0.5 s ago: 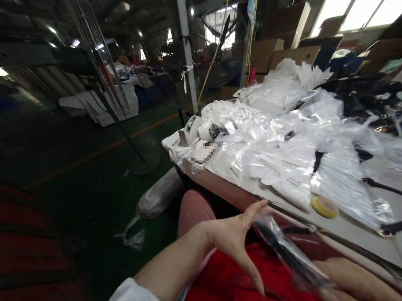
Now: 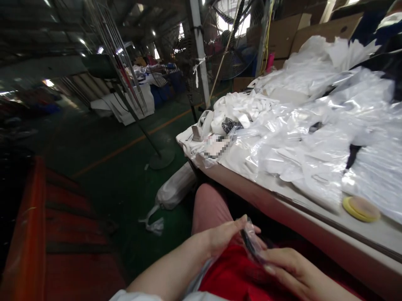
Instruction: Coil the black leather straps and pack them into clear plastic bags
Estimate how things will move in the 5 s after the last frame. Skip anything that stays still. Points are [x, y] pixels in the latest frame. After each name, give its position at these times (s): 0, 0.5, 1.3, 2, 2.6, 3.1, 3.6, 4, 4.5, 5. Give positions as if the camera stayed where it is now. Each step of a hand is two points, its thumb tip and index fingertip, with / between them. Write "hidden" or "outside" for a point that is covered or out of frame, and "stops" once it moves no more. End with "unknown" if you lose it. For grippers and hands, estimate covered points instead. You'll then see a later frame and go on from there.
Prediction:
black strap in clear plastic sleeve: [252, 244] [243, 218] [255, 213] [249, 230] [233, 195] [257, 206] [259, 228] [248, 211] [261, 219] [261, 220]
left hand: [244, 211]/[261, 237] [214, 189]/[223, 198] [235, 201]/[244, 211] [245, 210]/[247, 227] [221, 179]/[231, 177] [256, 221]/[257, 238] [248, 224]/[251, 212] [235, 190]/[255, 221] [252, 211]/[255, 244] [255, 224]/[252, 215]
right hand: [264, 269]/[256, 277] [263, 240]/[253, 229] [259, 219]/[260, 235] [257, 233]/[263, 249] unknown

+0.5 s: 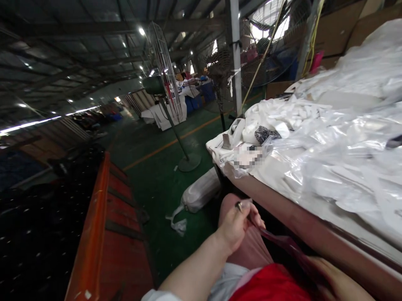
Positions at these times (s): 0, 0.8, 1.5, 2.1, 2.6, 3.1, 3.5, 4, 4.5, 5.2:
black strap in clear plastic sleeve: [283, 245] [300, 243] [291, 262] [273, 215] [306, 235] [311, 266] [293, 239] [313, 255] [313, 256] [278, 204]
left hand: [249, 203]/[258, 215] [272, 222]/[283, 236] [287, 236]/[287, 257] [259, 194]/[270, 193] [308, 256]/[307, 278] [296, 257]/[297, 241] [278, 211]/[307, 256] [300, 240]/[303, 284] [307, 259]/[298, 245] [247, 176]/[259, 198]
right hand: [309, 281]/[294, 261] [305, 252]/[306, 274] [303, 270]/[311, 294] unknown

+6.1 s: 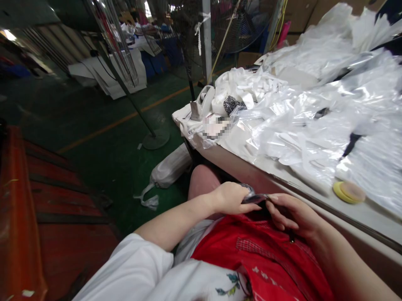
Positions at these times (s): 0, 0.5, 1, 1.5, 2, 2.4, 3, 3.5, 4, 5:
black strap in clear plastic sleeve: [254, 197] [243, 206] [261, 191] [261, 197] [251, 202] [252, 222] [249, 221] [255, 216] [249, 226] [246, 236]
left hand: [261, 209]/[246, 204] [250, 183]/[250, 205] [254, 181]/[256, 187] [263, 199]/[258, 191] [252, 184]/[253, 184] [258, 201]/[260, 207] [259, 198]/[258, 209] [255, 204]/[254, 212] [254, 206]/[255, 214] [256, 209]/[260, 220]
right hand: [267, 196]/[268, 212] [252, 201]/[239, 206] [264, 186]/[255, 192] [265, 191]/[255, 197] [251, 208]/[245, 199] [258, 217]/[252, 220] [254, 215]/[246, 220] [299, 159]/[303, 157] [326, 151]/[324, 152] [253, 224]/[254, 226]

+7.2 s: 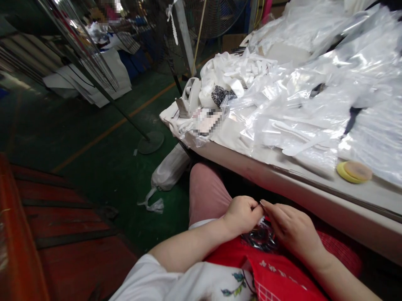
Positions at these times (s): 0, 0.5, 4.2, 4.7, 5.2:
black strap in clear plastic sleeve: hidden hidden outside [316, 188] [299, 207]
left hand: [263, 207]/[256, 221] [260, 201]/[260, 208] unknown
right hand: [270, 213]/[260, 205] [272, 198]/[275, 210] outside [341, 275]/[312, 232] outside

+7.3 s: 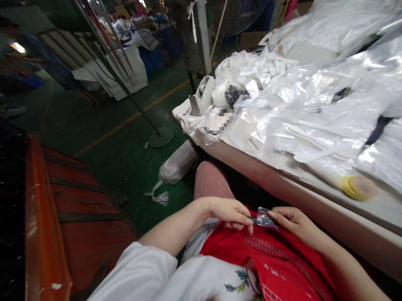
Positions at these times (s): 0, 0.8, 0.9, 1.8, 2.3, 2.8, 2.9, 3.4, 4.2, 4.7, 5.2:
black strap in clear plastic sleeve: [264, 219] [265, 195] [274, 197] [262, 200] [263, 192] [278, 198] [271, 203] [268, 201] [249, 170] [266, 196] [242, 176]
left hand: [259, 226]/[250, 239] [264, 181]/[275, 178] [269, 198]/[275, 197] [257, 190]/[262, 186] [252, 169]/[268, 195] [268, 198]/[266, 218] [266, 187]/[273, 222] [270, 206]/[258, 206] [239, 144]/[247, 149] [265, 185]/[259, 195] [221, 153]/[234, 157]
right hand: [270, 214]/[279, 230] [263, 215]/[259, 231] [283, 208]/[284, 234] [262, 222]/[263, 241] [247, 219]/[241, 222] [290, 198]/[285, 183] [274, 204]/[266, 191] [281, 210]/[280, 219] [258, 205]/[253, 218] [280, 211]/[283, 232] [266, 217]/[263, 239]

